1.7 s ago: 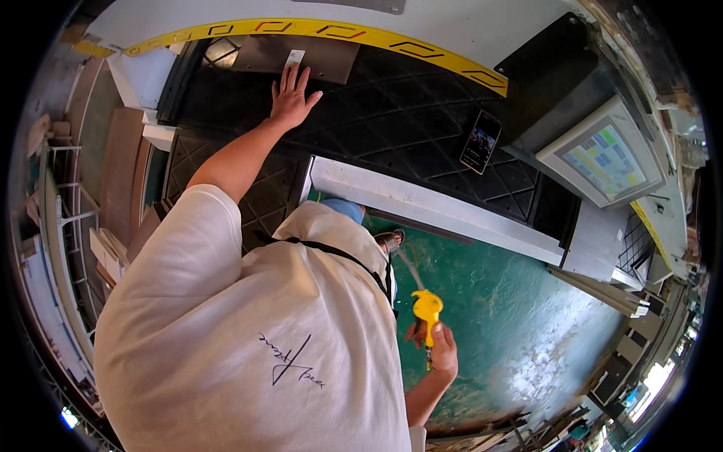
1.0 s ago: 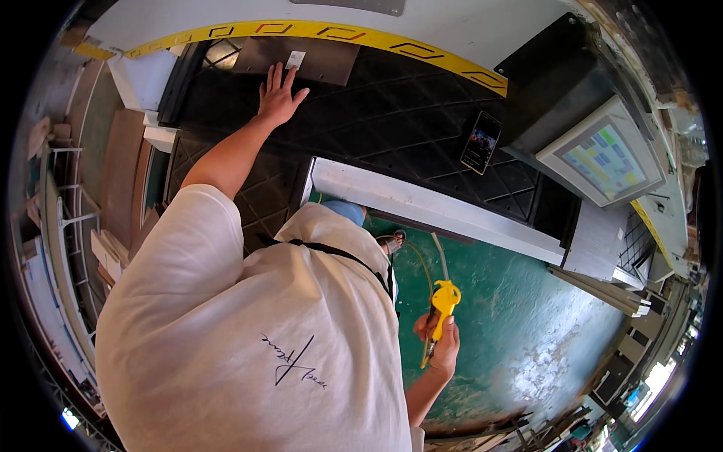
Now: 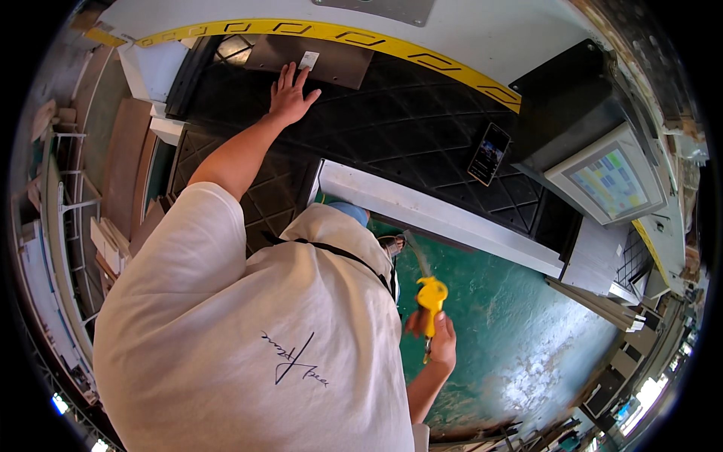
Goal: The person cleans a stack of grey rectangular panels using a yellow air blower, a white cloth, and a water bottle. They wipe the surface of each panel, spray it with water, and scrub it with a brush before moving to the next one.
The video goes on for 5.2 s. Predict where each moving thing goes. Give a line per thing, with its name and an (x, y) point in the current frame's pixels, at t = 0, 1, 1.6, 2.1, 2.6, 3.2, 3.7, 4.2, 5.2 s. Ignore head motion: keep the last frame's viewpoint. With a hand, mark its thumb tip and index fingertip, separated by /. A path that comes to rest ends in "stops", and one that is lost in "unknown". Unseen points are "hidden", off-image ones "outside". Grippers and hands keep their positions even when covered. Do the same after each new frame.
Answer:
yellow air blow gun: (430, 296) (355, 186) (383, 135) (362, 162) (383, 222) (383, 214) (536, 314) (598, 269) (257, 243)
grey drilled panel with label: hidden (329, 132) (336, 138) (335, 141) (332, 140) (395, 171) (592, 314) (613, 251) hidden
grey drilled panel with label: hidden (154, 252) (154, 252) (154, 252) (154, 252) hidden hidden hidden (183, 266)
right hand: (441, 309)/(421, 307) (370, 198)/(371, 221) (391, 145)/(389, 170) (377, 170)/(374, 192) (370, 238)/(369, 230) (366, 226)/(374, 214) (521, 304)/(526, 300) (591, 264)/(587, 265) (254, 264)/(250, 249)

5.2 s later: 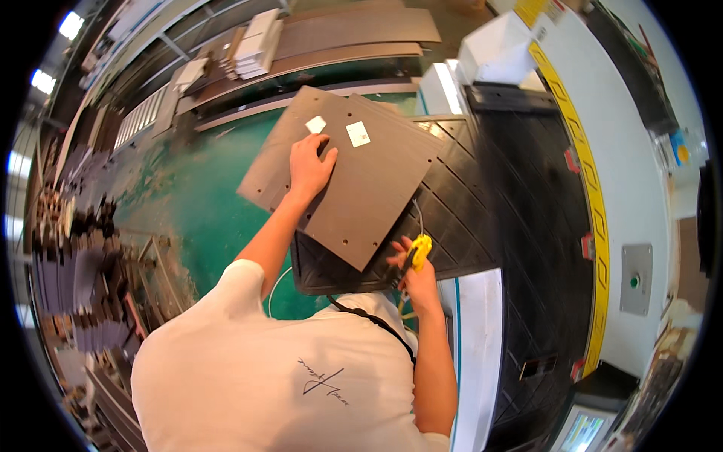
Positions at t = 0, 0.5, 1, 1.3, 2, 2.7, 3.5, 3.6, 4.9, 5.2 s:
yellow air blow gun: (420, 250) (468, 300) (463, 300) (474, 364) (463, 353) (513, 264) (494, 278) (494, 278) (513, 352) (507, 355)
grey drilled panel with label: (364, 181) (478, 256) (492, 251) (491, 248) (492, 257) (492, 254) (492, 253) (492, 253) (543, 239) (542, 234)
left hand: (334, 151)/(328, 138) (495, 229)/(500, 212) (509, 241)/(521, 221) (491, 209)/(499, 187) (481, 198)/(484, 181) (469, 192)/(482, 183) (470, 186)/(479, 176) (470, 186)/(479, 177) (530, 229)/(541, 212) (537, 222)/(543, 201)
right hand: (403, 257)/(404, 240) (445, 293)/(453, 292) (448, 302)/(446, 304) (461, 380)/(459, 366) (476, 370)/(464, 359) (515, 275)/(504, 270) (497, 296)/(485, 287) (500, 297)/(490, 288) (500, 367)/(483, 351) (493, 360)/(477, 352)

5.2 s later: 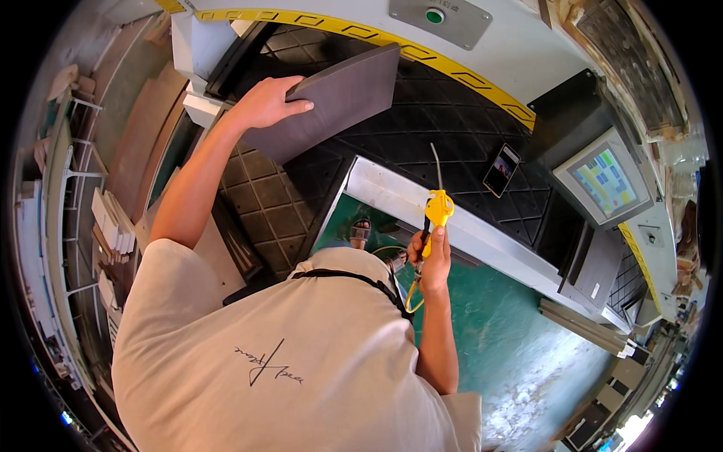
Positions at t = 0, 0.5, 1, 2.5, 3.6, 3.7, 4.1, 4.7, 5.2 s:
yellow air blow gun: (438, 210) (405, 236) (409, 237) (418, 284) (277, 163) (262, 166) (275, 180) (280, 188) (281, 192)
grey drilled panel with label: (333, 104) (332, 105) (333, 105) (358, 163) (347, 153) stops
left hand: (311, 106)/(307, 85) (312, 89)/(306, 84) (311, 102)/(311, 87) (343, 210)/(360, 181) (298, 175)/(296, 163) (288, 178)/(280, 168) (292, 187)/(282, 190) (299, 200)/(295, 203) (300, 199)/(295, 204)
right hand: (429, 228)/(410, 237) (420, 244)/(410, 257) (436, 243)/(415, 246) (442, 284)/(429, 299) (540, 62)/(552, 49) (538, 32)/(554, 13) (522, 9)/(523, 0) (298, 139)/(301, 134) (435, 118)/(440, 119)

